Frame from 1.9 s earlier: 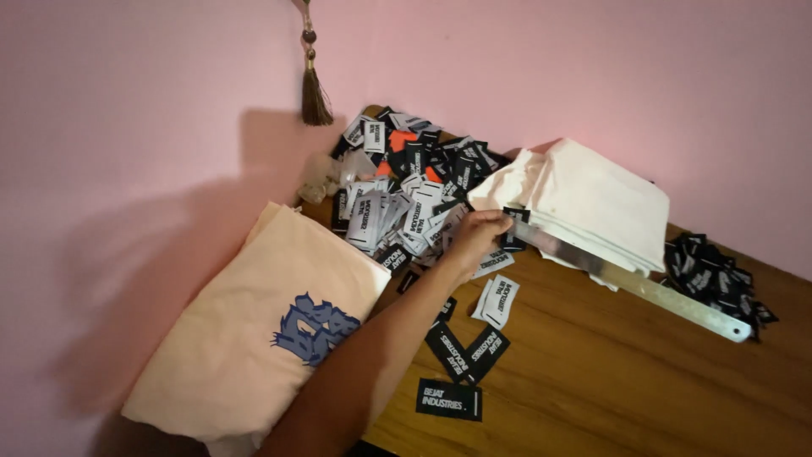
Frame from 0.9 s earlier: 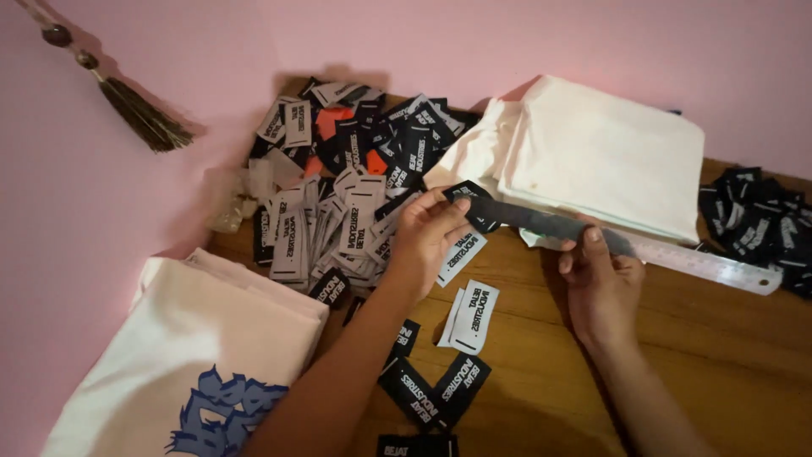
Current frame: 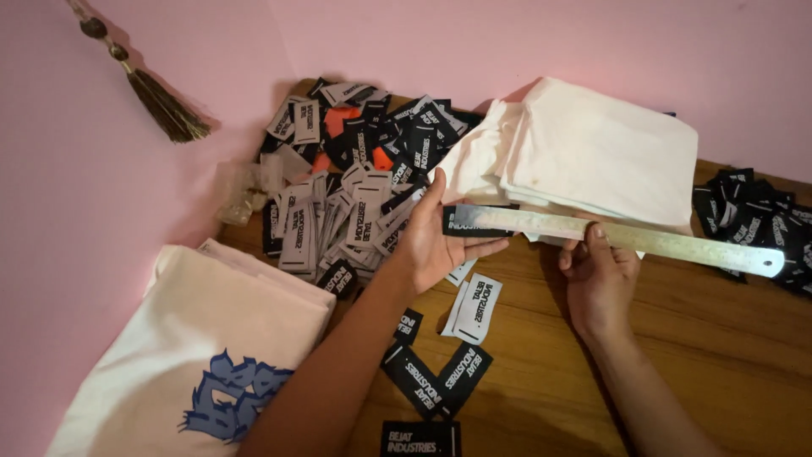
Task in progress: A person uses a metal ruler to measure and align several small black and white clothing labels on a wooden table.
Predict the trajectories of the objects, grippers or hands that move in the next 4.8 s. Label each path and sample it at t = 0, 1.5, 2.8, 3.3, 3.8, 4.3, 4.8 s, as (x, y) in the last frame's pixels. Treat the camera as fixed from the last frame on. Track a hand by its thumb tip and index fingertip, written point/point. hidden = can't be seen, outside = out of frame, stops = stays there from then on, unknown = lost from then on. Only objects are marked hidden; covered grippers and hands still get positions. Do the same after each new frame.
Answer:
metal ruler: (615, 237) (625, 238) (631, 239) (631, 240) (636, 242) (630, 238) (636, 241)
black clothing label: (478, 222) (499, 215) stops
left hand: (433, 163)/(471, 200) (439, 173)/(517, 195) (441, 178)/(521, 203) (442, 180)/(521, 205) (445, 181)/(524, 209) (434, 172)/(528, 211) (434, 173)/(526, 209)
right hand: (596, 226)/(579, 219) (607, 226)/(588, 221) (603, 227)/(583, 222) (603, 225)/(584, 229) (607, 223)/(585, 240) (601, 229)/(583, 223) (602, 228)/(584, 222)

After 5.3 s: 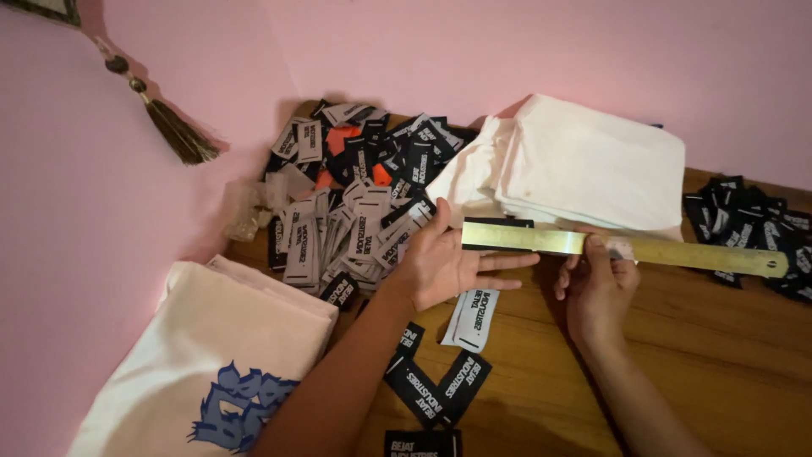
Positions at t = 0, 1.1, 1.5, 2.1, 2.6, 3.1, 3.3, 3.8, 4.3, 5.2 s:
metal ruler: (623, 248) (626, 247) (628, 249) (629, 241) (618, 248) (620, 246) (619, 243) (617, 242) (617, 244) (618, 223)
black clothing label: (499, 232) (495, 218) (480, 221) (476, 218) (476, 230) (478, 231) (479, 226) (477, 226) (477, 230) (465, 221)
left hand: (432, 189)/(519, 217) (481, 211)/(488, 209) (480, 218)/(478, 208) (480, 210)/(479, 208) (482, 207)/(468, 205) (488, 212)/(489, 212) (486, 211)/(486, 211) (481, 210)/(483, 209) (483, 210)/(485, 212) (460, 205)/(459, 208)
right hand: (594, 235)/(577, 230) (609, 232)/(590, 224) (609, 234)/(591, 223) (605, 231)/(587, 222) (600, 229)/(582, 225) (598, 232)/(582, 222) (600, 231)/(581, 221) (596, 231)/(577, 227) (595, 234)/(580, 228) (574, 282)/(546, 319)

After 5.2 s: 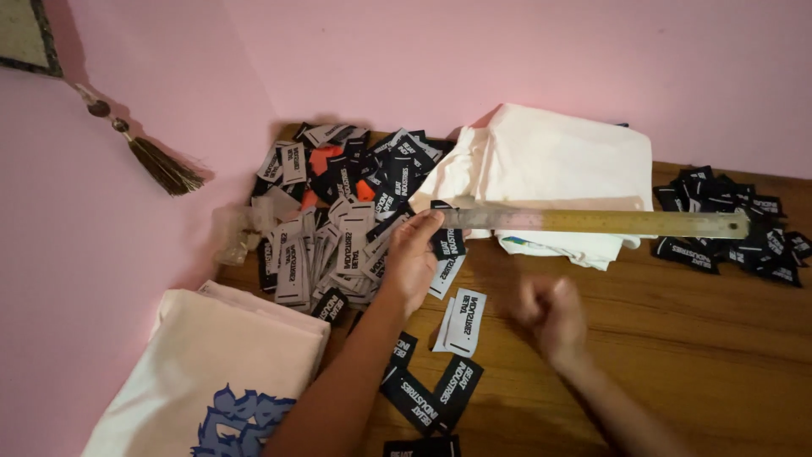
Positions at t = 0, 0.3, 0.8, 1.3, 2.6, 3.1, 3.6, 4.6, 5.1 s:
metal ruler: (590, 222) (587, 219) (581, 220) (580, 238) (575, 255) stops
black clothing label: (447, 231) (446, 234) (440, 231) (448, 234) (468, 245) (468, 252) stops
left hand: (441, 216)/(440, 219) (441, 216)/(445, 219) (434, 216)/(432, 218) (448, 221)/(445, 219) (482, 239)/(488, 228) (481, 237)/(487, 235) stops
right hand: (554, 281)/(531, 320) (465, 376)/(513, 404) unknown

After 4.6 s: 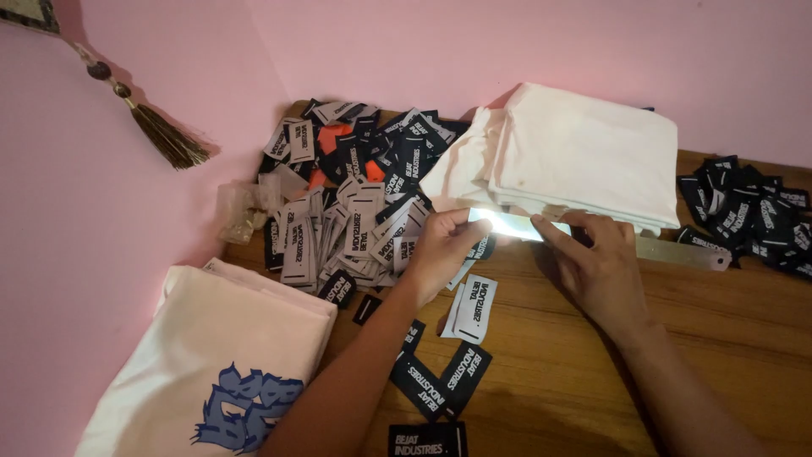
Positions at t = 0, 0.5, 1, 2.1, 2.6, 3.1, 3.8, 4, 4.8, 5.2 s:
black clothing label: (482, 235) (483, 235) (484, 225) (503, 258) (495, 252) (491, 248) (500, 255) (494, 251) (493, 244) (490, 245)
left hand: (497, 218)/(507, 215) (498, 222)/(508, 220) (493, 224)/(498, 208) (460, 187)/(515, 224) (450, 181)/(512, 223) (447, 180)/(510, 218) (431, 179)/(523, 223) (432, 179)/(519, 222) stops
right hand: (558, 241)/(534, 221) (556, 239)/(536, 220) (548, 243)/(541, 218) (539, 252)/(533, 228) stops

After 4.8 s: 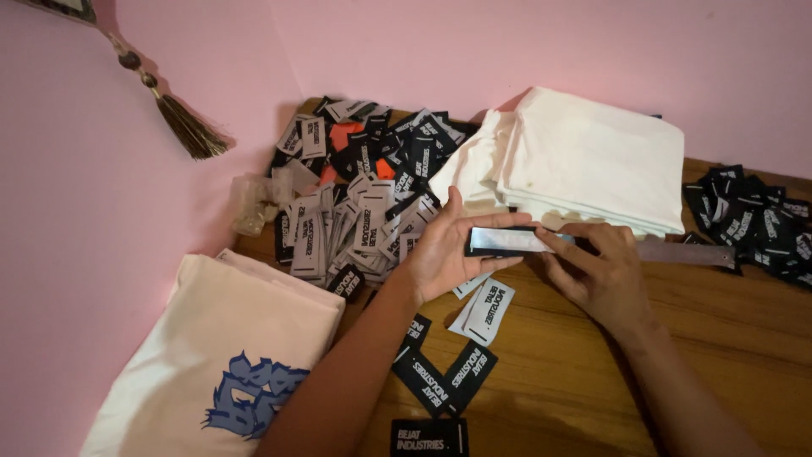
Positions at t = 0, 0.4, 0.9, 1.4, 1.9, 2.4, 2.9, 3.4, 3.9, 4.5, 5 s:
metal ruler: (601, 248) (602, 247) (599, 246) (602, 247) (608, 245) (611, 246) (608, 247) (604, 249) (602, 247) (604, 254) (585, 275)
black clothing label: (500, 242) (497, 244) (496, 244) (504, 250) (506, 252) (506, 251) (505, 252) (506, 254) (505, 254) (509, 260) (494, 259)
left hand: (446, 180)/(523, 216) (448, 179)/(526, 220) (463, 189)/(523, 215) (448, 184)/(513, 203) (436, 179)/(520, 201) (439, 179)/(521, 203) (443, 181)/(524, 204) (446, 181)/(526, 206) (450, 180)/(528, 208) (461, 188)/(530, 209) (472, 207)/(514, 210)
right hand: (548, 254)/(541, 232) (548, 255)/(541, 234) (543, 254)/(540, 236) (547, 253)/(545, 234) (549, 256)/(549, 238) (551, 253)/(557, 225) (546, 253)/(552, 227) (545, 254)/(545, 236) (546, 254)/(540, 241) (543, 257)/(539, 243) (524, 271)/(530, 252)

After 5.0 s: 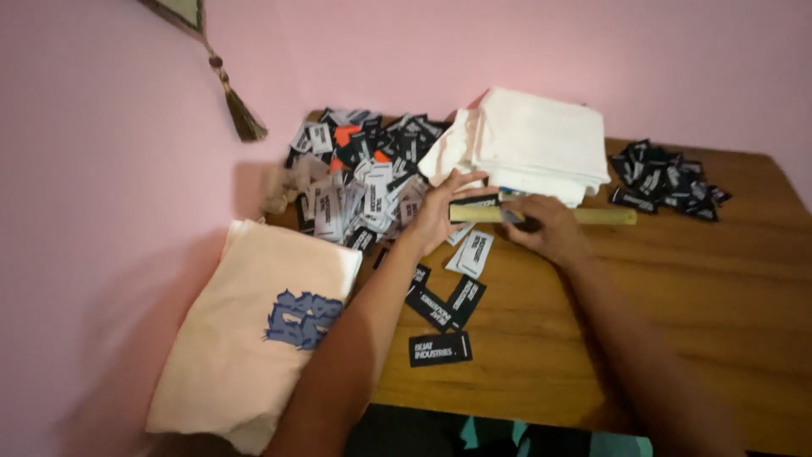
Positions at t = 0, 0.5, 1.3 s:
left hand: (454, 163)/(485, 169) (478, 193)/(489, 170) (481, 206)/(491, 169)

